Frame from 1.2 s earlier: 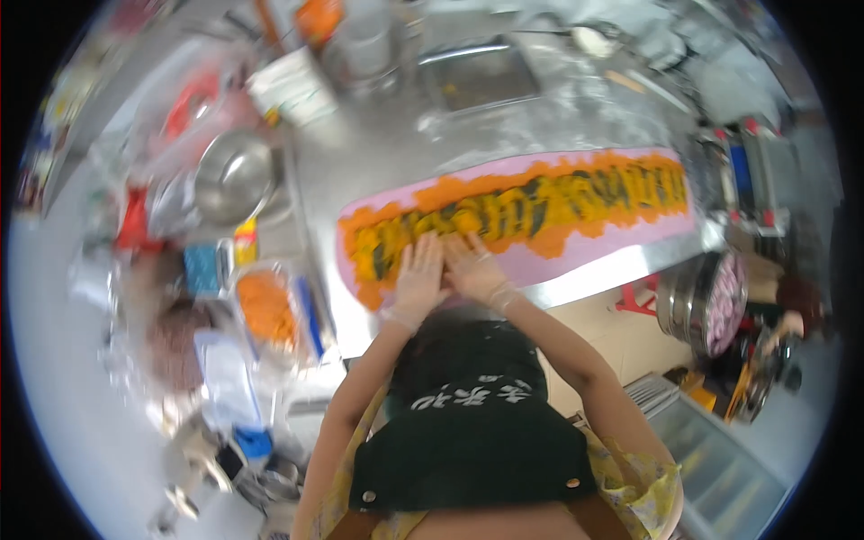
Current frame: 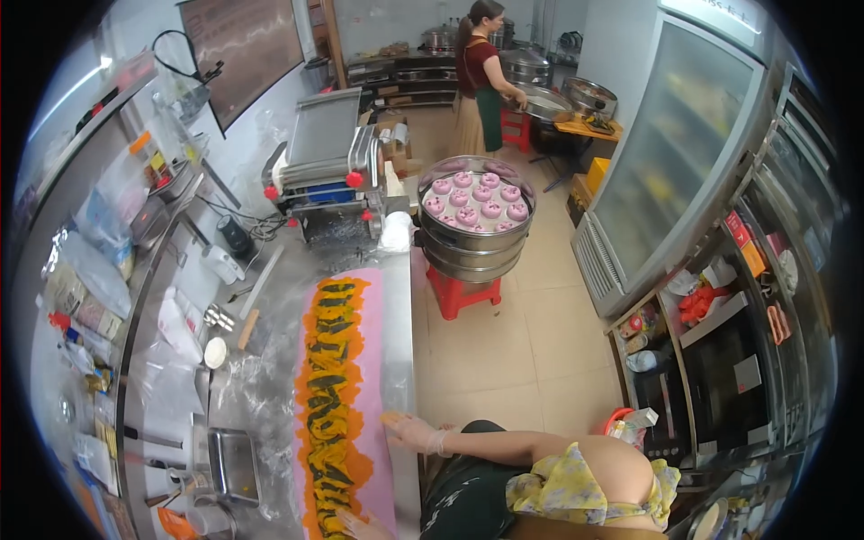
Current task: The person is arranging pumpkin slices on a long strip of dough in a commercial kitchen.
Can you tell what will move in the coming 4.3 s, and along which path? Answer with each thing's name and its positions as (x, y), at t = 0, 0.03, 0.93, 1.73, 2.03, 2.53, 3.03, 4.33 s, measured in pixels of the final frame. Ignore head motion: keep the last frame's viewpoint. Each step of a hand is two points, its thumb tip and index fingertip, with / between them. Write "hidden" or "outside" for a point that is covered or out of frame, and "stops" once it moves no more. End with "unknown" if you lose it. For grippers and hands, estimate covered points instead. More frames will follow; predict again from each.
left hand: (368, 497)/(332, 494) (368, 493)/(333, 490) (414, 451)/(376, 443) (391, 432)/(389, 423) (393, 410)/(375, 407) (375, 390)/(374, 388) (384, 375)/(379, 371) (451, 232)/(466, 226)
right hand: (390, 446)/(380, 422) (392, 439)/(383, 415) (388, 431)/(367, 407) (403, 387)/(397, 384) (391, 385)/(375, 377) (376, 353)/(375, 363) (380, 312)/(381, 310) (506, 208)/(490, 219)

